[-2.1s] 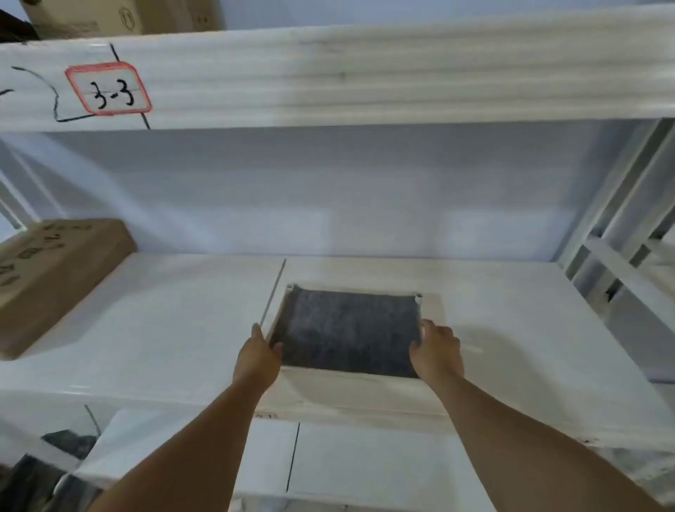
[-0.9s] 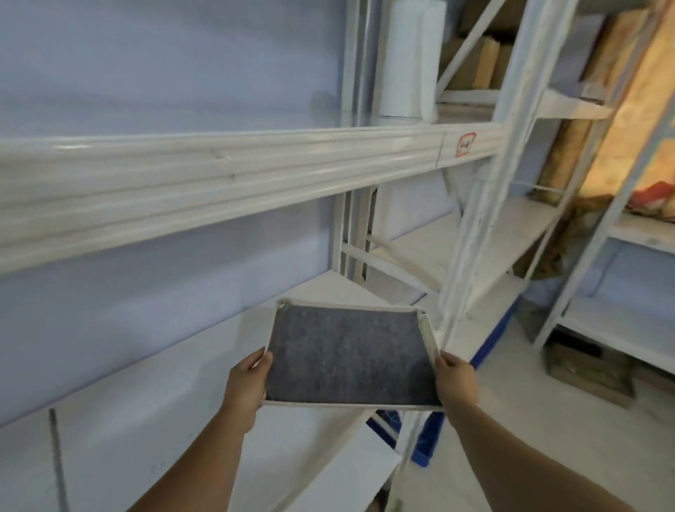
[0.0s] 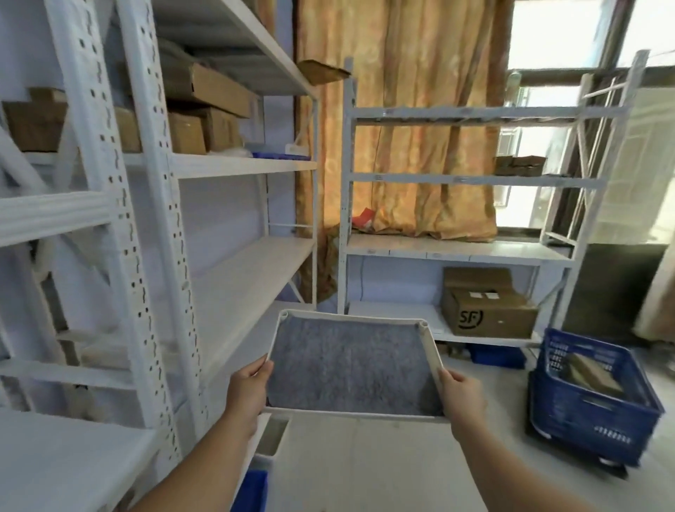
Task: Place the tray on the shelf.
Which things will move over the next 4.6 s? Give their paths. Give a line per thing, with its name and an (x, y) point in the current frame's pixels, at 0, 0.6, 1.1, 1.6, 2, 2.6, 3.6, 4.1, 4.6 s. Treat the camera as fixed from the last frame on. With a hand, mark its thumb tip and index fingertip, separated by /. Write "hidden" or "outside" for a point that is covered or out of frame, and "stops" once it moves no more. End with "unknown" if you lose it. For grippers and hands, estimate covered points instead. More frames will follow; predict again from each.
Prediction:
white tray with gray liner: (353, 365) (444, 286) (425, 250) (434, 241) (452, 224) (459, 217) (444, 178) (459, 164) (460, 164)
left hand: (271, 359)/(274, 357) (372, 283)/(368, 283) (372, 245)/(370, 249) (386, 236)/(385, 240) (409, 221)/(408, 224) (421, 219)/(420, 221) (417, 177)/(417, 177) (432, 164)/(433, 165) (433, 166)/(434, 166)
right hand: (443, 369)/(435, 368) (518, 292)/(515, 294) (487, 254)/(485, 260) (487, 246)/(486, 250) (496, 229)/(492, 233) (496, 220)/(492, 224) (475, 179)/(473, 182) (484, 163)/(483, 164) (483, 168)/(483, 166)

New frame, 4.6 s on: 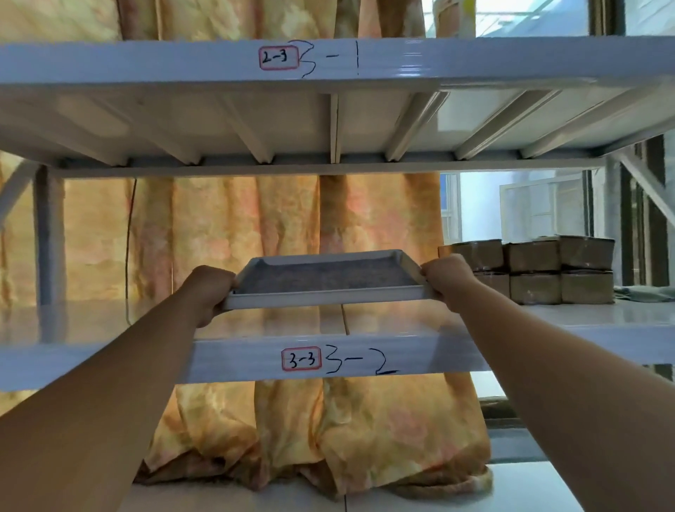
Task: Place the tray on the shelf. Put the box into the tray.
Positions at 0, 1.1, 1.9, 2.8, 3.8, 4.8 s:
white tray with gray liner: (328, 279) (339, 301) stops
small cardboard box: (475, 255) (475, 255) (475, 255) (483, 257) (436, 253) (321, 263)
small cardboard box: (533, 255) (533, 255) (533, 255) (530, 259) (522, 257) (384, 255)
left hand: (234, 287)/(241, 286) (247, 302)/(252, 307) (452, 216)/(442, 210) (508, 241)/(498, 254) (464, 229)/(431, 219) (349, 241)/(327, 240)
right hand: (422, 285)/(422, 275) (427, 293)/(424, 298) (502, 218)/(493, 217) (512, 238)/(517, 243) (485, 252)/(501, 239) (360, 243)/(377, 238)

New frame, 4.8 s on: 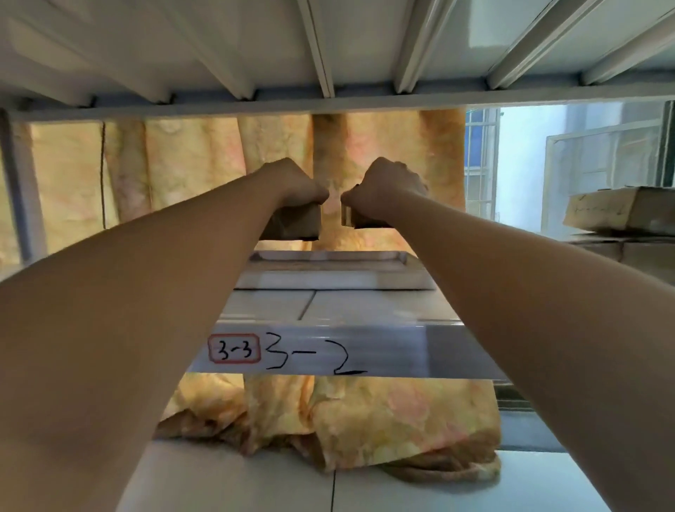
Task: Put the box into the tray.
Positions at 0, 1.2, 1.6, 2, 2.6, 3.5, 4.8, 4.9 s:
small cardboard box: (291, 221) (254, 257) (255, 256) (250, 258) (247, 256) stops
small cardboard box: (372, 211) (315, 239) (313, 244) (309, 254) (303, 254) hidden (304, 252) (304, 252)
small cardboard box: (591, 255) (591, 255) (591, 255) (591, 255) (591, 255) (591, 255) (530, 257) (529, 257)
left hand: (329, 194)/(304, 192) (280, 226)/(266, 239) (266, 228)/(256, 246) (267, 228)/(261, 245) (261, 225)/(259, 242) (390, 180)/(390, 177) (537, 231)/(509, 234) (535, 228)/(504, 227)
right hand: (344, 196)/(368, 190) (290, 223)/(310, 209) (284, 228)/(308, 213) (270, 229)/(294, 238) (292, 242)/(304, 242) (435, 191)/(431, 193) (599, 194)/(629, 162) (602, 192)/(637, 162)

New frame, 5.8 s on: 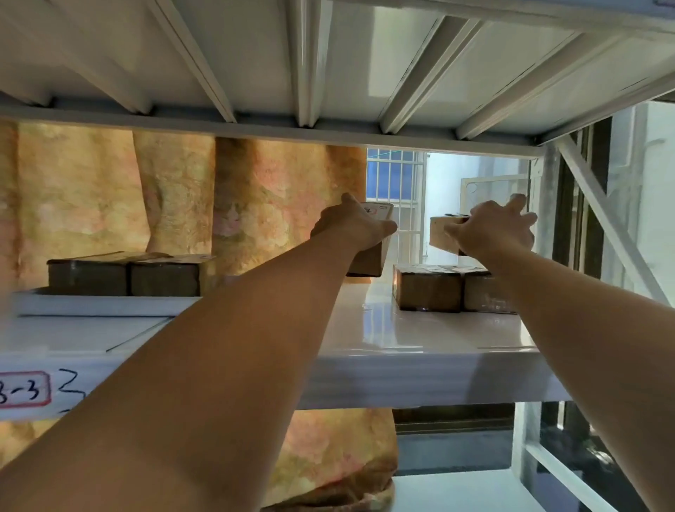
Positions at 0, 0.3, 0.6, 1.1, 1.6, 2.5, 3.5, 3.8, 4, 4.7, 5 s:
small cardboard box: (464, 234) (399, 217) (327, 217) (227, 237) (212, 258) (216, 276) (227, 280) (226, 280) (225, 280) (233, 274) (233, 274)
small cardboard box: (362, 242) (330, 233) (276, 225) (179, 223) (149, 232) (157, 243) (155, 244) (157, 241) (155, 242) (130, 238) (130, 238)
left hand: (392, 222)/(351, 201) (362, 211)/(316, 196) (300, 195)/(253, 184) (199, 194)/(159, 181) (156, 203)/(115, 198) (154, 213)/(117, 205) (155, 216)/(123, 203) (151, 216)/(118, 205) (149, 219)/(118, 209) (180, 178)/(169, 171) (246, 182)/(254, 155)
right hand: (447, 221)/(476, 227) (387, 205)/(413, 199) (316, 204)/(343, 199) (226, 220)/(258, 221) (218, 245)/(239, 244) (212, 254)/(237, 264) (214, 256)/(247, 268) (217, 254)/(248, 267) (215, 254)/(246, 268) (256, 224)/(277, 221) (293, 221)/(303, 203)

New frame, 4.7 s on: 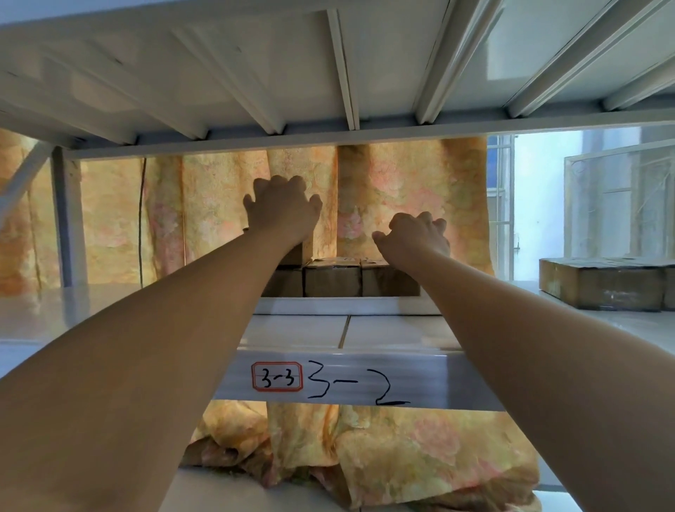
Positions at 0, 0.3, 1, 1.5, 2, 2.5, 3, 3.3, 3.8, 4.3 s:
small cardboard box: (603, 284) (603, 284) (603, 284) (581, 289) (571, 291) (550, 262) (507, 214) (485, 223) (469, 245) (460, 204)
small cardboard box: (670, 287) (670, 287) (670, 287) (659, 289) (674, 290) (641, 288) (591, 234) (565, 219) (576, 221) (565, 204)
left hand: (317, 193)/(301, 187) (382, 191)/(384, 165) (555, 228)/(549, 207) (605, 257)/(576, 265) (618, 268)/(564, 260) (584, 229)/(521, 215) (534, 186)/(479, 183) (512, 204)/(471, 216) (507, 247)/(475, 258) (506, 201)/(417, 188)
right hand: (381, 231)/(395, 226) (419, 225)/(424, 206) (617, 237)/(614, 235) (604, 259)/(611, 267) (615, 270)/(636, 272) (578, 270)/(613, 264) (531, 229)/(576, 208) (516, 223)/(558, 200) (532, 225)/(571, 199) (526, 211)/(565, 181)

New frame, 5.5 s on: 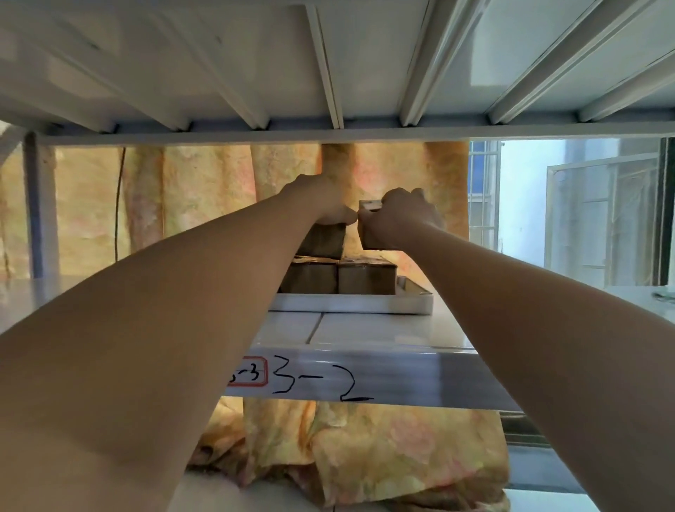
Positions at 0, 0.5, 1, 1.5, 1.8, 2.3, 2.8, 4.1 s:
small cardboard box: (387, 225) (379, 236) (373, 236) (368, 241) (367, 243) (368, 244) (367, 244) (418, 242)
left hand: (357, 215)/(328, 206) (356, 215)/(327, 211) (348, 226)/(316, 225) (328, 249)/(319, 220) (329, 251)/(316, 225) (347, 245)/(339, 204) (364, 217)/(373, 190) (615, 264)/(609, 271)
right hand: (361, 207)/(389, 208) (354, 212)/(385, 228) (349, 212)/(382, 228) (342, 215)/(377, 225) (341, 219)/(372, 218) (351, 212)/(360, 234) (380, 200)/(370, 220) (668, 295)/(660, 301)

